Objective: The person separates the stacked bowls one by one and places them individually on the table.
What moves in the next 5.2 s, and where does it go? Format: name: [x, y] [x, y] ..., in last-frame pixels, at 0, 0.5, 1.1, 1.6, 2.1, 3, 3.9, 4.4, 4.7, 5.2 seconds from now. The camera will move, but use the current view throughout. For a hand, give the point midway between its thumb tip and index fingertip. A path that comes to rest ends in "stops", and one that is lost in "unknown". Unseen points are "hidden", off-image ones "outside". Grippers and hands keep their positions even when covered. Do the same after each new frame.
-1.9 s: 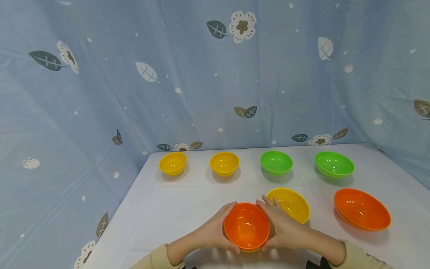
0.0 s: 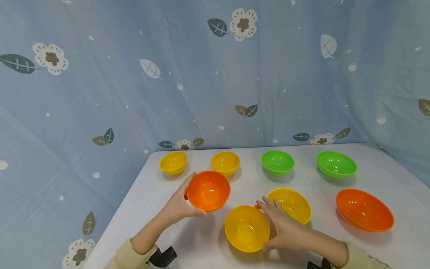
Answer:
small orange plastic bowl: [208, 191] [194, 192] [184, 192] [179, 193] [176, 193] [168, 195] [161, 200] [159, 200] stops
left hand: [199, 192] [185, 193] [174, 194] [170, 195] [166, 196] [158, 198] [151, 203] unknown

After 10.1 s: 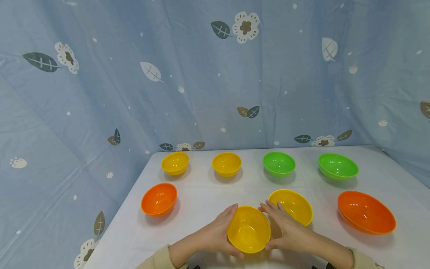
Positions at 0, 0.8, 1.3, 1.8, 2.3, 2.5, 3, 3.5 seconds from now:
yellow plastic bowl: [248, 229] [249, 229] [246, 222] [240, 215] [232, 206] [230, 204] [226, 204] [224, 203]
left hand: [240, 231] [243, 230] [238, 223] [233, 216] [225, 207] [223, 206] [220, 204] [217, 205]
right hand: [262, 228] [262, 228] [263, 223] [267, 219] [272, 212] [277, 208] [288, 197] [301, 190]

